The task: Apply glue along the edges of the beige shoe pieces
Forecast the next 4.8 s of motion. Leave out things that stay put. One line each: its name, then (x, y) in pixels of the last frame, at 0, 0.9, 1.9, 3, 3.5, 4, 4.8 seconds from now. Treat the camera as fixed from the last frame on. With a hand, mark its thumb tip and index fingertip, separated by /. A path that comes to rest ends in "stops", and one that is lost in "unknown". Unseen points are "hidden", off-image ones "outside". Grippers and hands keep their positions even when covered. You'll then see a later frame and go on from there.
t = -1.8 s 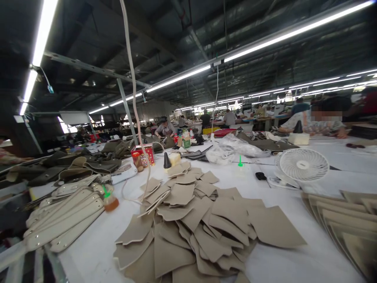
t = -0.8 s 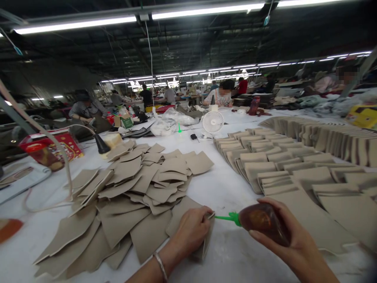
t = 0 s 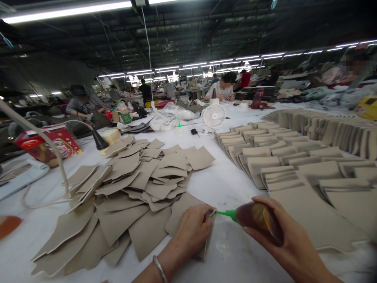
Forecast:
amber glue bottle with green nozzle: (256, 218) (256, 219) (257, 248) (260, 242) (258, 245) (259, 232) (257, 219)
right hand: (250, 220)/(254, 202) (251, 219)/(256, 201) (250, 245)/(251, 220) (253, 250)/(255, 223) (252, 245)/(254, 221) (254, 234)/(257, 212) (252, 223)/(257, 204)

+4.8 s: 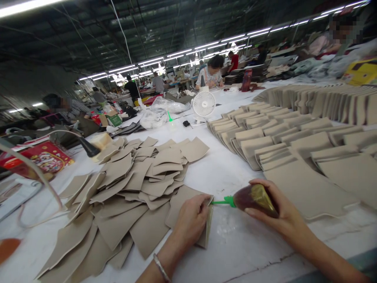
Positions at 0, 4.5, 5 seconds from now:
beige shoe piece: (195, 149) (198, 154) (199, 217)
left hand: (206, 205)/(214, 199) (204, 167)/(203, 159) (208, 239)/(207, 226)

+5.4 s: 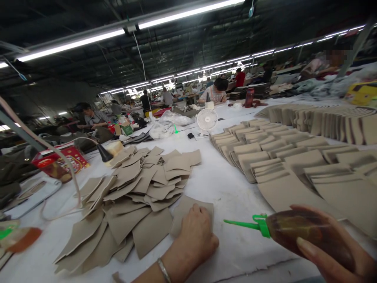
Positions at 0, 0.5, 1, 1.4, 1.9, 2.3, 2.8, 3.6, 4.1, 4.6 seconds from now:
amber glue bottle with green nozzle: hidden (269, 220) (247, 212) (244, 209) (245, 210) (246, 212) (246, 212) (245, 239) (250, 231) (253, 226)
left hand: (208, 236)/(206, 219) (202, 226)/(204, 219) (199, 217)/(211, 207) (202, 216)/(211, 208) (203, 219)/(210, 209) (202, 221)/(209, 213) (201, 222)/(209, 211) (201, 225)/(210, 214) stops

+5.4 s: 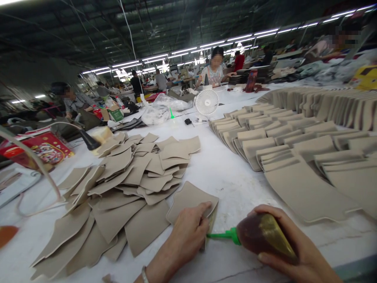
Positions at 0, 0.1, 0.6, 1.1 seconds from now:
amber glue bottle with green nozzle: (263, 237) (262, 228) (265, 214) (266, 224)
right hand: (259, 236)/(260, 209) (258, 231)/(260, 206) (261, 217)/(266, 196) (259, 229)/(263, 206)

